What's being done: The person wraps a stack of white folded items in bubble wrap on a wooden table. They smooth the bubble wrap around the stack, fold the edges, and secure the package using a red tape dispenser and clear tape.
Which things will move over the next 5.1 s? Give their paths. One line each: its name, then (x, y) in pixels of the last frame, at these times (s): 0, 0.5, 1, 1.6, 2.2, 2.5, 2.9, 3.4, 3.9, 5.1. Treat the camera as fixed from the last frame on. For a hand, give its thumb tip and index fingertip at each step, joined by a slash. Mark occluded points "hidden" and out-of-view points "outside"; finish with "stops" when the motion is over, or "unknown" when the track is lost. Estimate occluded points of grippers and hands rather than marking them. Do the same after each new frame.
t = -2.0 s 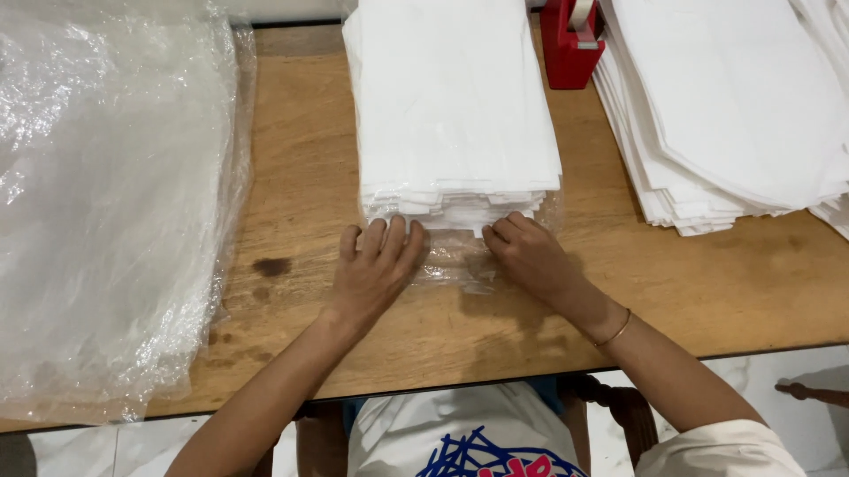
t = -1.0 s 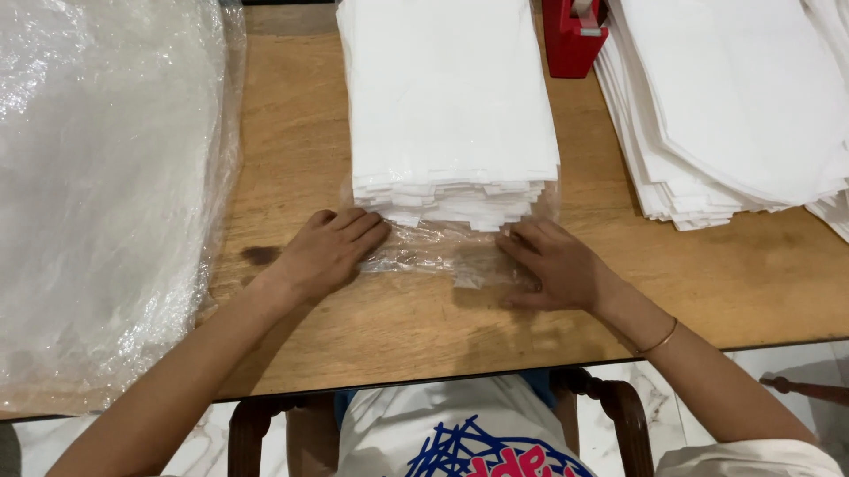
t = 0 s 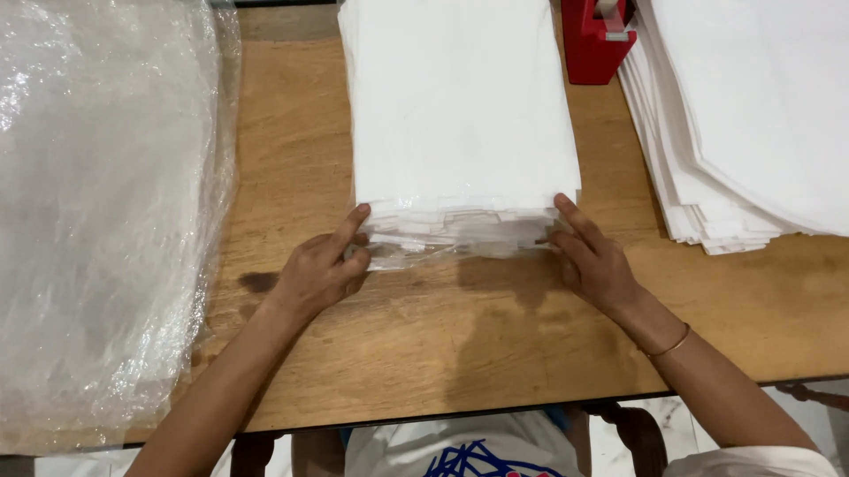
left hand: (364, 254)/(360, 255) (368, 232)/(360, 238) (371, 231)/(367, 233) (373, 232)/(367, 235) (369, 233)/(364, 235) (386, 253)/(372, 241) (396, 231)/(379, 227) (469, 248)/(472, 228) (476, 222)/(443, 221) (476, 209)/(447, 206)
right hand: (563, 241)/(549, 238) (556, 220)/(558, 219) (510, 246)/(530, 210) (488, 247)/(510, 234) (489, 209)/(498, 207) (490, 206)/(497, 200) (490, 203)/(495, 199) (490, 200)/(495, 200) (493, 200)/(496, 201) (512, 235)/(540, 195)

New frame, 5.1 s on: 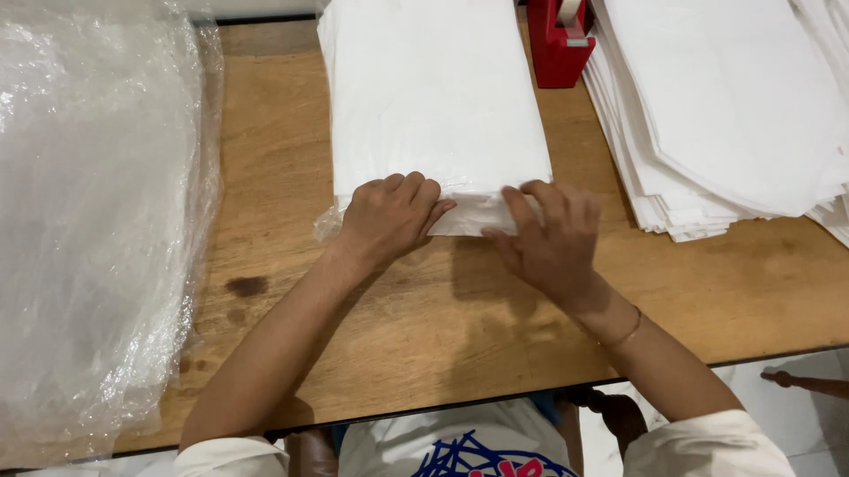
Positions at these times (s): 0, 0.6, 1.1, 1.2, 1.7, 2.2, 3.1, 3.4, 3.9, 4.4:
clear plastic wrap holding a stack of white folded items: (435, 109) (430, 107) (432, 106) (432, 107) (432, 105) (431, 99) (428, 94) stops
left hand: (450, 204)/(424, 203) (450, 209)/(418, 201) (431, 194)/(404, 196) (431, 188)/(406, 192) (429, 181)/(405, 184) (440, 233)/(456, 201) (403, 196)/(383, 197) (397, 183)/(381, 188) (441, 224)/(455, 196) (449, 215)/(465, 183)
right hand: (485, 227)/(509, 188) (468, 186)/(480, 182) (473, 180)/(482, 180) (471, 177)/(478, 175) (460, 163)/(473, 175) (458, 166)/(477, 174) (453, 170)/(468, 177) (451, 161)/(464, 169) stops

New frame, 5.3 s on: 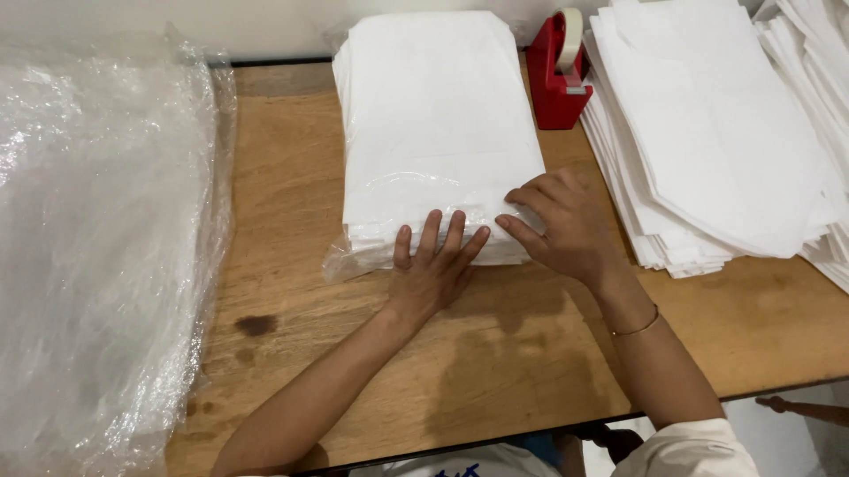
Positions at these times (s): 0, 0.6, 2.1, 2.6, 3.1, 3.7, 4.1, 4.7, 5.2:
strip of clear tape: hidden hidden (572, 71) (570, 76) (574, 97) (573, 102) (570, 103) (561, 120) (573, 221)
left hand: (471, 258)/(488, 228) (470, 257)/(495, 232) (466, 249)/(491, 233) (466, 248)/(492, 232) (469, 246)/(491, 232) (466, 246)/(492, 232) (473, 245)/(492, 231) (466, 249)/(494, 232) (471, 256)/(505, 231)
right hand: (500, 214)/(507, 200) (527, 188)/(531, 179) (591, 78)/(582, 95) (580, 86)/(577, 100) (580, 96)/(577, 105) (577, 109)/(576, 116) (570, 113)/(566, 119) (562, 126)/(560, 128) (579, 222)/(572, 218)

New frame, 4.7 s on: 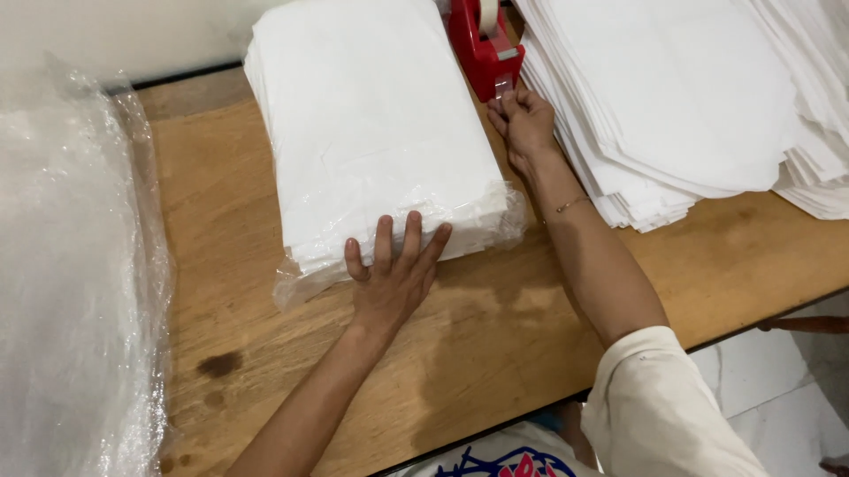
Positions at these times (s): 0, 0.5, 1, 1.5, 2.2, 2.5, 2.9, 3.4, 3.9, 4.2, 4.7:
strip of clear tape: (504, 89) (523, 201) (465, 212) (456, 217) (474, 205) (479, 201) (475, 196) (469, 196) (473, 196) (476, 196) (480, 195)
left hand: (425, 246)/(447, 226) (432, 252)/(459, 222) (420, 249)/(459, 215) (416, 249)/(455, 218) (418, 246)/(473, 221) (417, 248)/(472, 222) (420, 248)/(472, 221) (423, 248)/(472, 220) (426, 248)/(470, 221) (426, 250)/(465, 223) (429, 254)/(462, 231)
right hand: (506, 95)/(505, 98) (530, 203)/(523, 199) (488, 216)/(494, 218) (493, 204)/(495, 212) (496, 207)/(499, 201) (485, 196)/(480, 194) (478, 186)/(468, 184) (466, 186)/(457, 180) (479, 197)/(475, 171) (458, 237)/(453, 178) (516, 29)/(508, 37)

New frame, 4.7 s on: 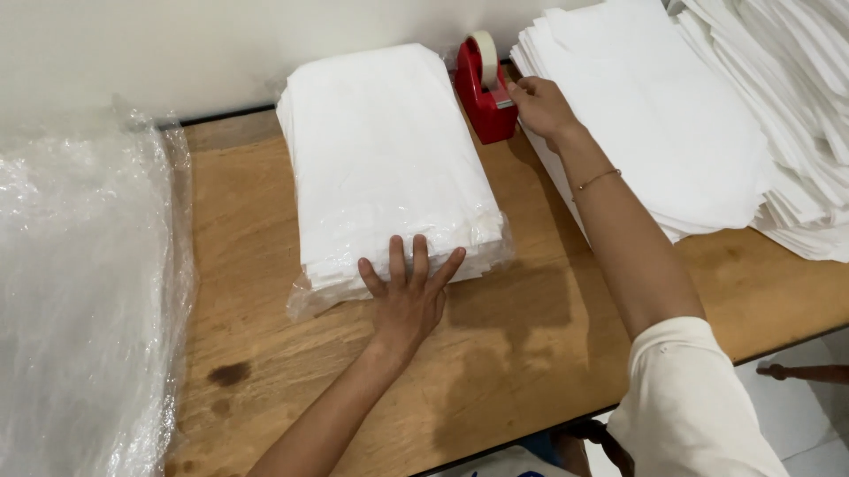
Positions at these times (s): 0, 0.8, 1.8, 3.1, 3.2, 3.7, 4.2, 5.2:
clear plastic wrap holding a stack of white folded items: (385, 170) (385, 168) (386, 169) (385, 179) (383, 182) (376, 186) stops
strip of clear tape: hidden hidden (509, 119) (457, 218) (456, 221) (463, 212) (377, 253) (364, 231)
left hand: (431, 276)/(461, 253) (430, 270)/(460, 254) (442, 275)/(464, 249) (428, 289)/(445, 255) (417, 295)/(433, 260) (353, 295)/(338, 292) (346, 285)/(338, 293) (336, 271)/(335, 278)
right hand: (512, 83)/(507, 89) (511, 78)/(507, 90) (518, 119)/(517, 127) (454, 260)/(464, 222) (449, 258)/(460, 219) (448, 257)/(468, 214) (377, 287)/(373, 256) (366, 265)/(361, 222)

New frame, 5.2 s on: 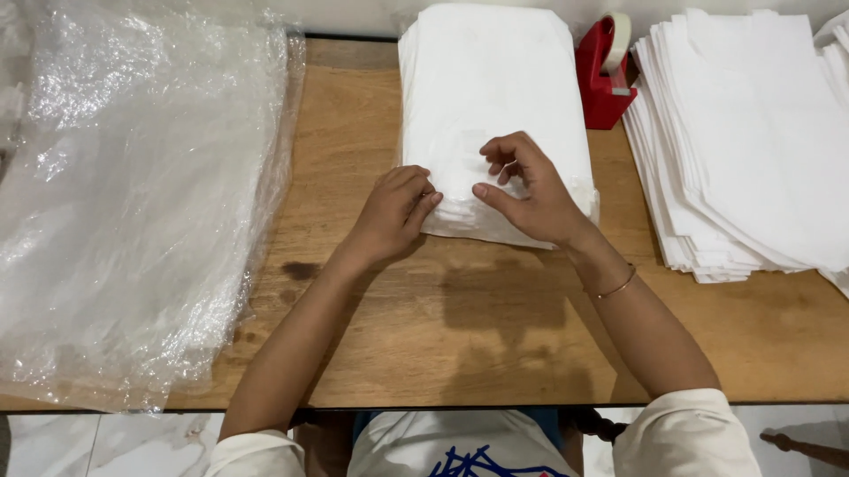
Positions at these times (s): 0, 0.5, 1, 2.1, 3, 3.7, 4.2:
strip of clear tape: (483, 162) (466, 209) (432, 198) (450, 195) (446, 179) (452, 174) hidden
left hand: (437, 196)/(430, 203) (436, 195)/(430, 201) (434, 197)/(430, 202) (435, 196)/(429, 202) (435, 196)/(428, 200) (436, 193)/(430, 197) (485, 232)/(486, 184)
right hand: (474, 194)/(482, 152) (477, 216)/(478, 216) (460, 210)/(466, 204) (467, 201)/(460, 195) (459, 182)/(455, 175) (458, 183)/(462, 168) (519, 173)/(532, 156)

